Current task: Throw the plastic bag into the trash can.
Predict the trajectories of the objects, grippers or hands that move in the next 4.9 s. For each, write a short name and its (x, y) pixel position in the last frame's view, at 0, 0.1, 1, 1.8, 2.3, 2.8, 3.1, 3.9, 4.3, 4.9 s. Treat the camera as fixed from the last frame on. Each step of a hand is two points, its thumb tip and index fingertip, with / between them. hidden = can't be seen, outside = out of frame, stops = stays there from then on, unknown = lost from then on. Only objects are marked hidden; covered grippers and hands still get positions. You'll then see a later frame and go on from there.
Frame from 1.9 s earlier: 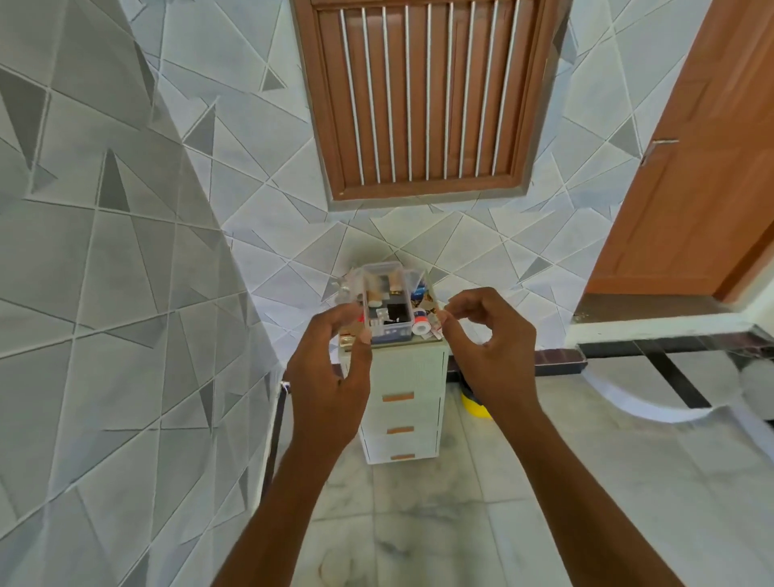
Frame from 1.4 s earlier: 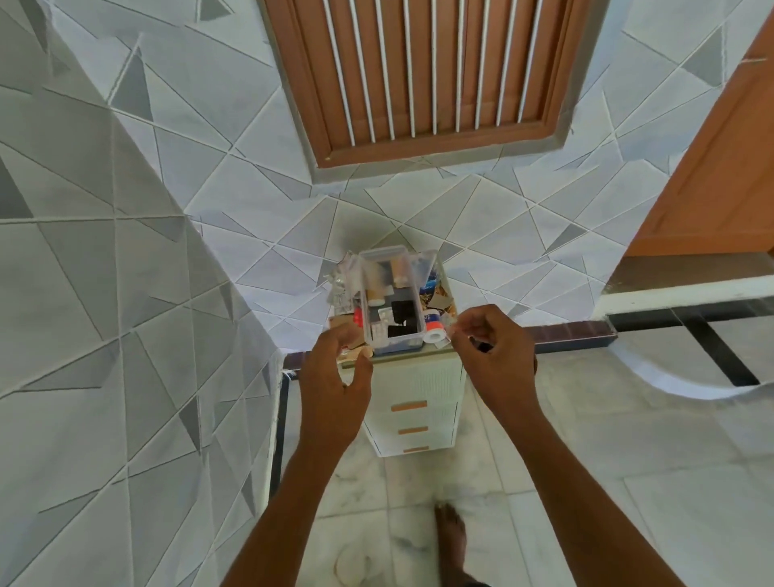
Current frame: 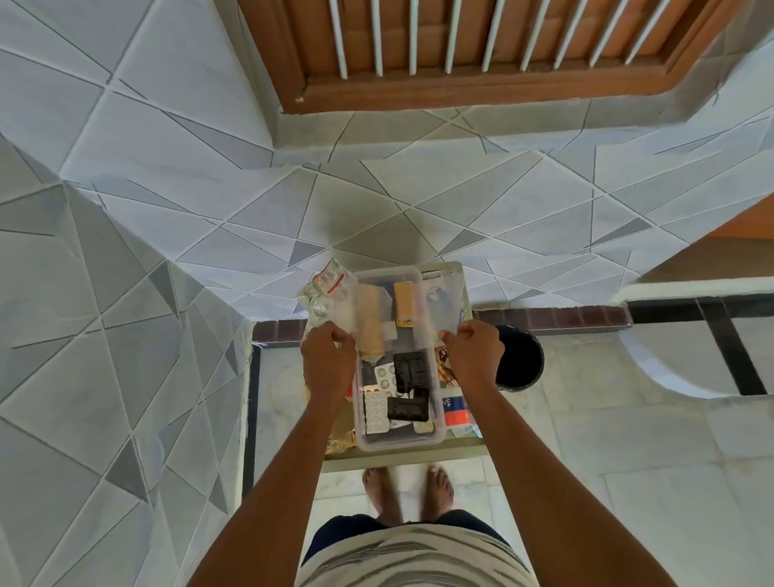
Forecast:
clear plastic bag: (353, 307) (357, 310) (367, 337) (369, 330) (362, 333) (361, 333) (363, 335) (311, 439) (328, 419) (334, 375)
clear plastic bag: (443, 303) (445, 302) (461, 344) (451, 338) (448, 339) (451, 339) (446, 345) (357, 356) (360, 366) (400, 357)
left hand: (353, 333)/(349, 339) (347, 335)/(343, 339) (336, 350)/(329, 359) (338, 346)/(330, 352) (333, 347)/(328, 352) (334, 349)/(328, 356) (334, 350)/(328, 356) (320, 408)/(293, 401) (317, 386)/(312, 379) (316, 352)/(316, 351)
right hand: (441, 333)/(453, 344) (454, 327)/(457, 337) (477, 372)/(477, 382) (461, 361)/(467, 362) (458, 364)/(466, 361) (463, 361)/(466, 366) (464, 372)/(465, 373) (387, 381)/(393, 379) (390, 386)/(395, 385) (418, 384)/(429, 385)

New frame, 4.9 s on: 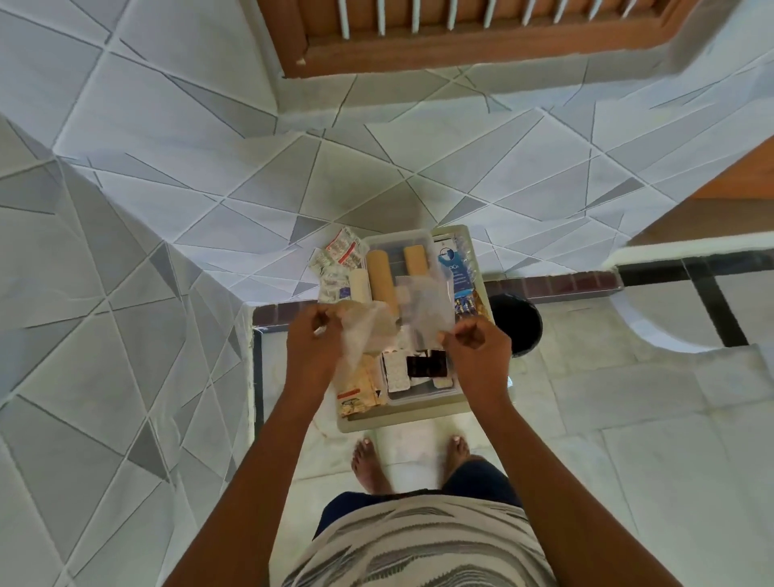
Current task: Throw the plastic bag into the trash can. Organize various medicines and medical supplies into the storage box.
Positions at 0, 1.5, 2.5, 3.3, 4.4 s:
clear plastic bag: (363, 329) (506, 326) hidden hidden hidden
clear plastic bag: (429, 305) (518, 319) hidden hidden hidden
left hand: (343, 309)/(342, 308) (495, 323)/(497, 322) (624, 231)/(625, 230) (418, 327)/(423, 318) (364, 294)/(335, 262)
right hand: (443, 335)/(455, 335) (527, 327)/(526, 327) (646, 237)/(649, 231) (488, 304)/(493, 300) (451, 281)/(464, 263)

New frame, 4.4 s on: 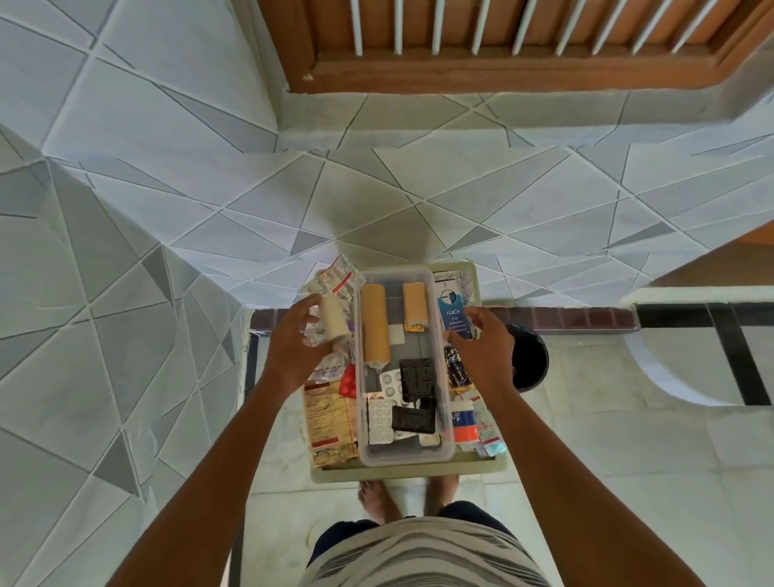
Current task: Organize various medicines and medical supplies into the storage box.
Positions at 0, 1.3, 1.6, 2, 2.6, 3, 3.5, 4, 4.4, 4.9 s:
white bandage roll: (334, 317) (398, 302) stops
blue and white medicine carton: (452, 309) (466, 310) (470, 313) (427, 347) (413, 348) (417, 348) (421, 360) stops
orange, blue and white tape roll: (464, 425) (464, 425) (464, 425) (464, 425) (464, 425) (464, 425) (464, 425) (467, 427) (469, 413) (381, 406)
left hand: (349, 338)/(322, 298) (401, 332)/(394, 293) (403, 324)/(394, 299) (383, 365)/(374, 335) (379, 371)/(369, 334) (371, 364)/(367, 332) (344, 408)/(346, 383) (355, 429)/(353, 404) stops
right hand: (447, 330)/(463, 310) (455, 329)/(474, 318) (460, 334)/(479, 321) (418, 376)/(427, 356) (403, 389)/(409, 368) (414, 385)/(421, 374) (472, 449)/(467, 405) (470, 452)/(467, 402) (468, 437)/(477, 391) (388, 422)/(385, 379)

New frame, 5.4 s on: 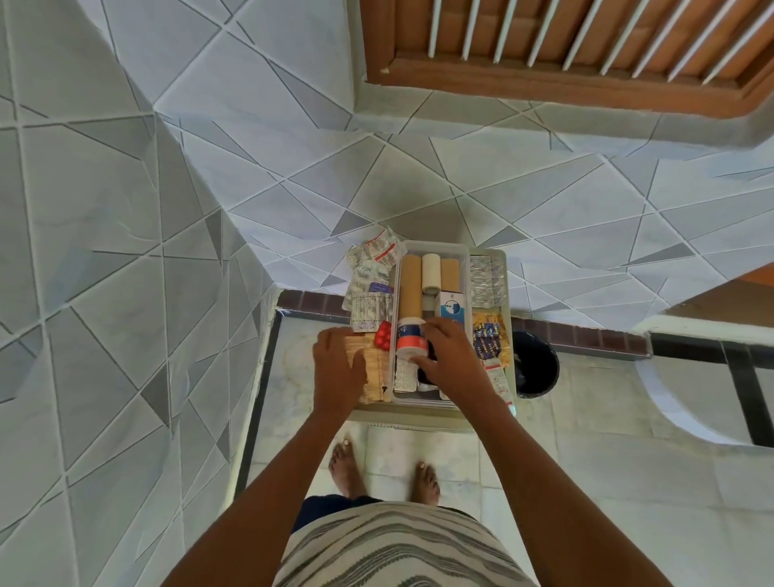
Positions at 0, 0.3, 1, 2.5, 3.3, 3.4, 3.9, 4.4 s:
tan adhesive bandage strips: (368, 367) (367, 367) (361, 381) (448, 382) (442, 382) (443, 382) (439, 388) (430, 386)
silver blister pack of white pills: (499, 385) (486, 367) (501, 379) (482, 365) (458, 364) (456, 362) (442, 372) (436, 365)
left hand: (359, 352)/(352, 334) (354, 345)/(346, 346) (338, 354)/(336, 357) (434, 352)/(446, 354) (419, 388)/(425, 372) (419, 384)/(426, 371) (411, 392)/(421, 376) (406, 391)/(410, 377)
right hand: (413, 356)/(422, 326) (472, 361)/(481, 349) (485, 399)/(518, 389) (481, 369)/(484, 372) (466, 371)/(467, 370) (463, 371)/(465, 370) (463, 383)/(464, 380) (455, 374)/(452, 363)

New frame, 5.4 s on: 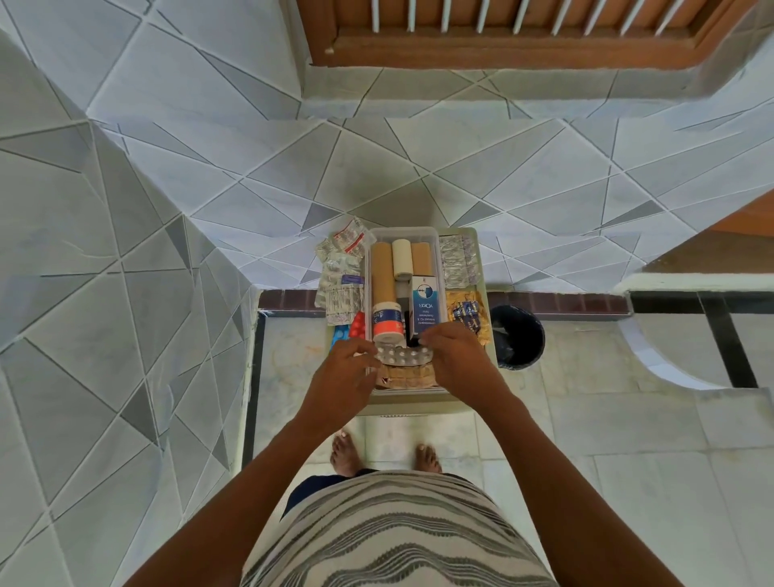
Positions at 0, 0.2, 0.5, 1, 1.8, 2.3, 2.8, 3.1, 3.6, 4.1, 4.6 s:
red pill blister pack: (358, 326) (358, 326) (358, 326) (359, 324) (354, 330) (395, 347) (399, 353) (392, 356) hidden hidden hidden
dark blue capsule blister pack: (466, 316) (466, 316) (466, 314) (465, 317) (464, 313) (438, 328) (415, 356) (413, 354) (410, 349) (421, 348) (423, 350)
left hand: (377, 374)/(379, 364) (349, 346)/(349, 338) (349, 335)/(338, 327) (355, 320)/(349, 331) (337, 332)/(340, 335) (377, 341)/(382, 341) (389, 359)/(387, 349) (383, 375)/(386, 354) (379, 375)/(388, 357) (402, 347)/(403, 337) (420, 366)/(422, 351)
right hand: (438, 355)/(427, 340) (472, 333)/(473, 319) (464, 322)/(483, 309) (480, 316)/(485, 311) (483, 318)/(483, 315) (459, 330)/(458, 314) (423, 357)/(424, 349) (425, 376)/(426, 367) (435, 365)/(431, 357) (464, 342)/(469, 335) (497, 318)/(493, 328)

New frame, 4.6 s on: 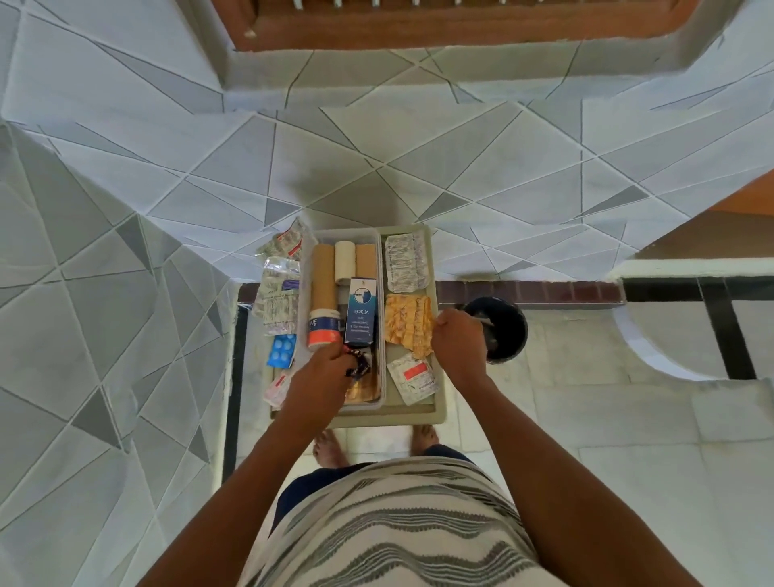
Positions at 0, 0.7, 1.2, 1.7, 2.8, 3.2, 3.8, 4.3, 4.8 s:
gold foil tablet strips: (409, 323) (335, 363) (321, 381) (321, 382) (278, 394) stops
bright blue pill blister pack: (282, 351) (282, 351) (282, 351) (282, 351) (282, 351) (280, 347) (275, 363) (269, 364) (288, 353)
white blister pack with red label: (412, 378) (412, 378) (412, 378) (412, 378) (410, 372) (413, 368) (399, 341) (315, 378) (313, 389)
left hand: (353, 381)/(357, 364) (331, 353)/(322, 343) (328, 381)/(313, 344) (320, 402)/(312, 369) (275, 357)/(258, 354) (285, 356)/(264, 353) (269, 365)/(256, 368) (258, 369)/(248, 370) (279, 357)/(268, 356)
right hand: (442, 326)/(438, 336) (377, 354)/(375, 349) (367, 365)/(365, 357) (363, 360)/(363, 355) (404, 389)/(429, 359) (402, 381)/(429, 362) (407, 348)/(408, 340) (339, 386)/(329, 371) (328, 402)/(329, 380)

